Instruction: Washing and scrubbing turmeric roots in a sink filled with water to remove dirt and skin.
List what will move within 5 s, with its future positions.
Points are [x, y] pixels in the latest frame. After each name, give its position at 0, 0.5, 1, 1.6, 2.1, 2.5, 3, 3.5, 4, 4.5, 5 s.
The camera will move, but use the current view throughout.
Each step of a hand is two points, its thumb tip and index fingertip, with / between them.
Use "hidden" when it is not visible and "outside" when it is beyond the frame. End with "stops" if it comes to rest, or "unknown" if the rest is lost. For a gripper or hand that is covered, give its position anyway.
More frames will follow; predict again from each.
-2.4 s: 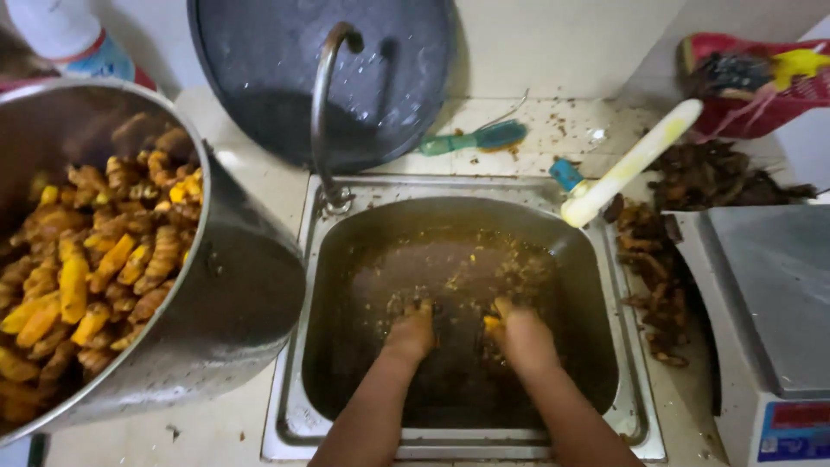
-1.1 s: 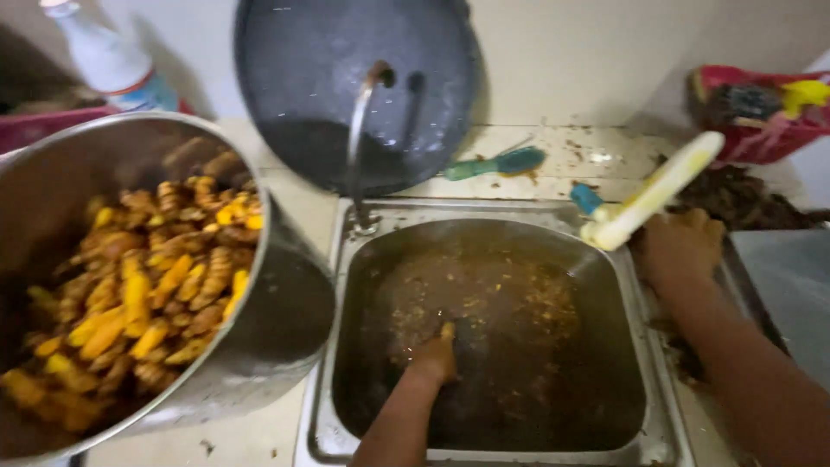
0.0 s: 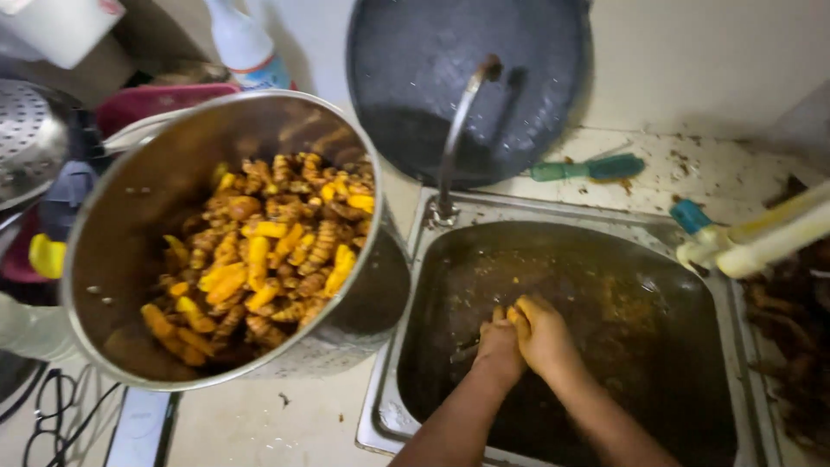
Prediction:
small metal knife: [464, 350] [464, 353] [457, 357] [456, 357] [453, 359] [459, 360] [462, 362] [467, 360] [462, 362] [461, 368] [461, 360]
knobby turmeric root: [515, 315] [524, 326] [516, 341] [515, 335] [512, 337] [518, 326] [525, 325] [526, 327] [521, 329] stops
left hand: [521, 336]/[520, 313] [520, 350]/[525, 325] [506, 356]/[515, 331] [517, 351]/[519, 329] [510, 343]/[513, 314] [518, 354]/[514, 323] [520, 336]/[516, 308] [521, 345]/[524, 320] [521, 346]/[517, 314] [520, 349]/[518, 319] [511, 352]/[513, 309]
right hand: [514, 313]/[515, 306] [518, 329]/[522, 328] [511, 342]/[517, 337] [511, 345]/[511, 348] [504, 354]/[507, 357] [516, 330]/[519, 333] [527, 331]/[530, 331] [527, 333]/[527, 333] [523, 329]/[521, 329] [518, 338]/[518, 338] [515, 341]/[516, 342]

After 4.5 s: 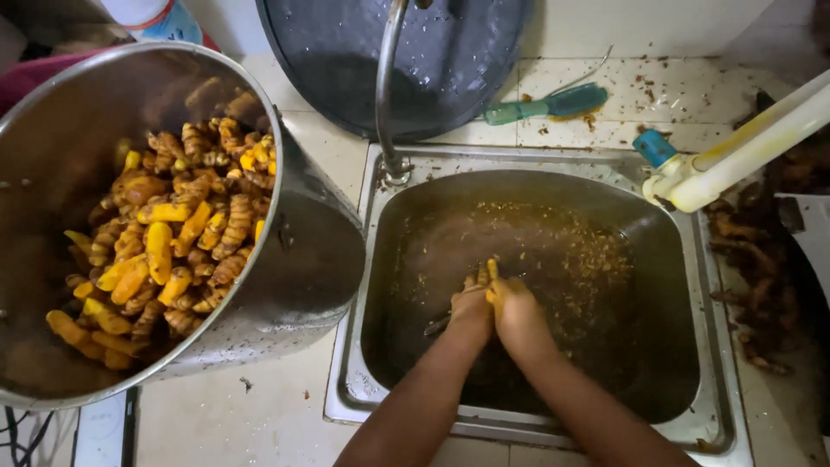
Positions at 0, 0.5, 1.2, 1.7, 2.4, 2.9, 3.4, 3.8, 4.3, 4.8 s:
small metal knife: [437, 326] [436, 318] [435, 321] [434, 322] [434, 317] [434, 314] [448, 298] [459, 286] [473, 270] [510, 256]
knobby turmeric root: [492, 283] [490, 277] [489, 279] [490, 280] [492, 279] [489, 281] [501, 289] [512, 297] [527, 307] [546, 283]
left hand: [494, 301]/[491, 272] [485, 305]/[485, 261] [486, 292]/[483, 267] [487, 291]/[482, 269] [486, 304]/[492, 276] [483, 308]/[490, 281] [479, 304]/[479, 267] [472, 302]/[477, 279] [463, 296]/[469, 282] [519, 280]/[508, 271]
right hand: [489, 291]/[490, 291] [487, 295]/[489, 295] [489, 284]/[488, 283] [490, 284]/[490, 283] [490, 292]/[485, 284] [486, 284]/[489, 278] [491, 288]/[490, 282] [539, 322]/[528, 277] [528, 284]/[512, 286] [571, 259]/[537, 262]

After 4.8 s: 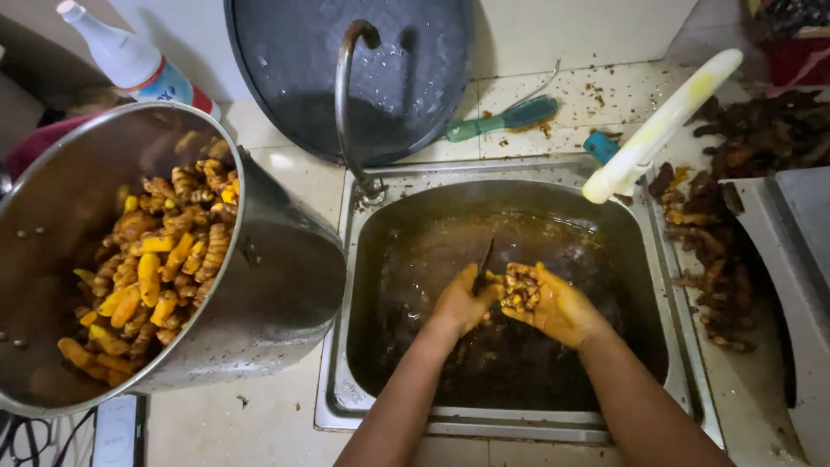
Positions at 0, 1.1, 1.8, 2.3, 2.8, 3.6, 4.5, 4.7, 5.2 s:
small metal knife: [484, 266] [506, 276] [508, 286] [465, 317] [499, 280] [499, 285] [439, 332] [432, 332] [432, 339]
left hand: [493, 288]/[484, 280] [518, 296]/[493, 282] [530, 299]/[510, 282] [517, 301]/[497, 292] [518, 300]/[488, 280] [509, 305]/[490, 285] [518, 302]/[495, 286] [515, 303]/[503, 285] [513, 307]/[502, 293]
right hand: [540, 263]/[510, 269] [523, 271]/[521, 271] [527, 267]/[523, 266] [524, 265]/[521, 269] [517, 276]/[506, 263] stops

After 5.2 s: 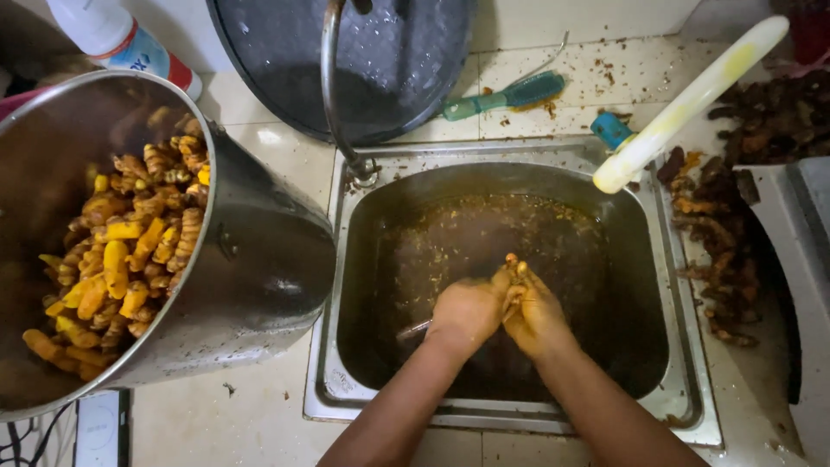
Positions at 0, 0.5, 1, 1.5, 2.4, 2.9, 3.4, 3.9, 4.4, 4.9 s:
small metal knife: [425, 327] [484, 273] [417, 317] [436, 300] [387, 300] [394, 307] [438, 291] [477, 277] [472, 272] [390, 336]
knobby turmeric root: [514, 272] [502, 275] [504, 280] [511, 277] [502, 287] [504, 279] [529, 287] [503, 287] [494, 275] [509, 276]
left hand: [510, 296]/[499, 281] [506, 290]/[480, 270] [498, 294]/[482, 277] [504, 292]/[483, 272] [494, 302]/[471, 295] [500, 300]/[478, 288] [475, 287]/[467, 281] [492, 288]/[480, 270] [489, 277]/[473, 266] [490, 282]/[486, 275]
right hand: [517, 267]/[508, 258] [510, 269]/[506, 251] [508, 271]/[502, 256] [515, 270]/[506, 257] [508, 276]/[502, 268] [508, 270]/[502, 257] [523, 289]/[523, 284] [504, 277]/[499, 271] [499, 272]/[492, 258] [516, 266]/[502, 254]

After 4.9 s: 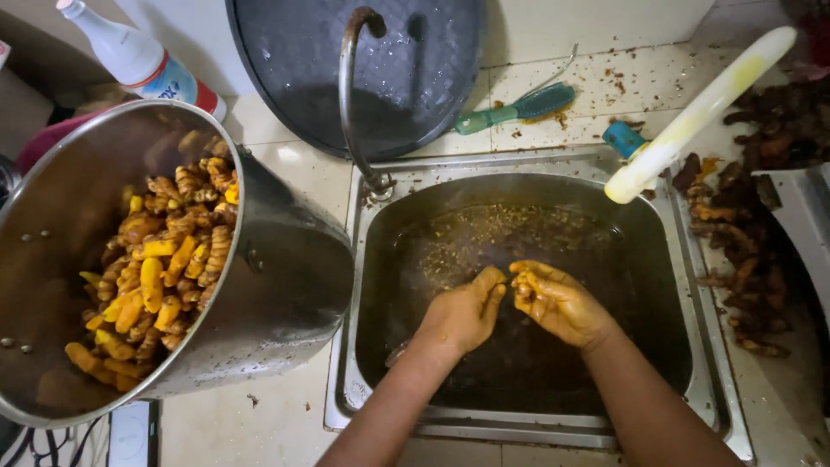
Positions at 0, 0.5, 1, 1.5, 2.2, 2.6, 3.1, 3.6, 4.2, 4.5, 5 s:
small metal knife: [405, 348] [411, 321] [409, 315] [412, 318] [404, 308] [401, 309] [401, 311] [393, 308] [395, 326] stops
left hand: [504, 293]/[499, 286] [525, 315]/[499, 287] [515, 303]/[499, 291] [523, 307]/[492, 293] [516, 303]/[491, 296] [518, 317]/[496, 307] [522, 323]/[488, 304] [508, 314]/[482, 302] [520, 318]/[492, 301] [507, 318]/[495, 303] [515, 322]/[491, 306]
right hand: [530, 277]/[516, 265] [525, 283]/[510, 276] [521, 277]/[509, 269] [527, 274]/[517, 269] [520, 278]/[513, 274] [513, 285]/[506, 283] [518, 289]/[512, 285] [513, 286]/[508, 283] stops

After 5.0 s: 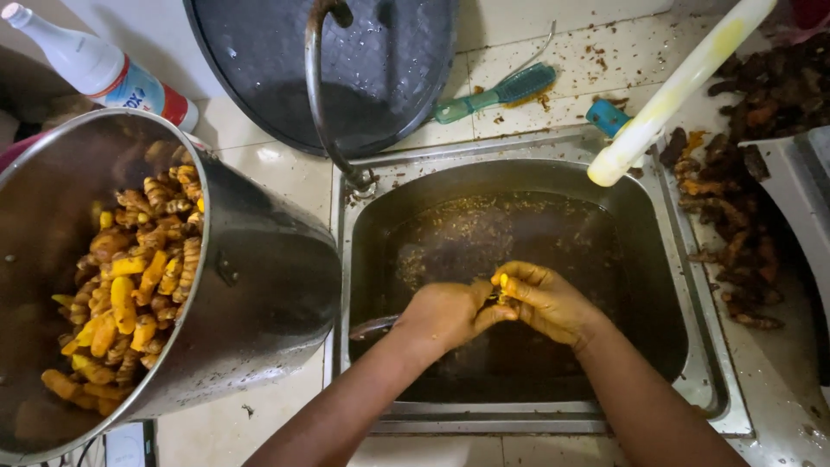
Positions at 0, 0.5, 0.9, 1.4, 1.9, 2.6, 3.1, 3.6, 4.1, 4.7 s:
small metal knife: [386, 323] [382, 321] [381, 306] [380, 304] [388, 312] [380, 325] [379, 309] stops

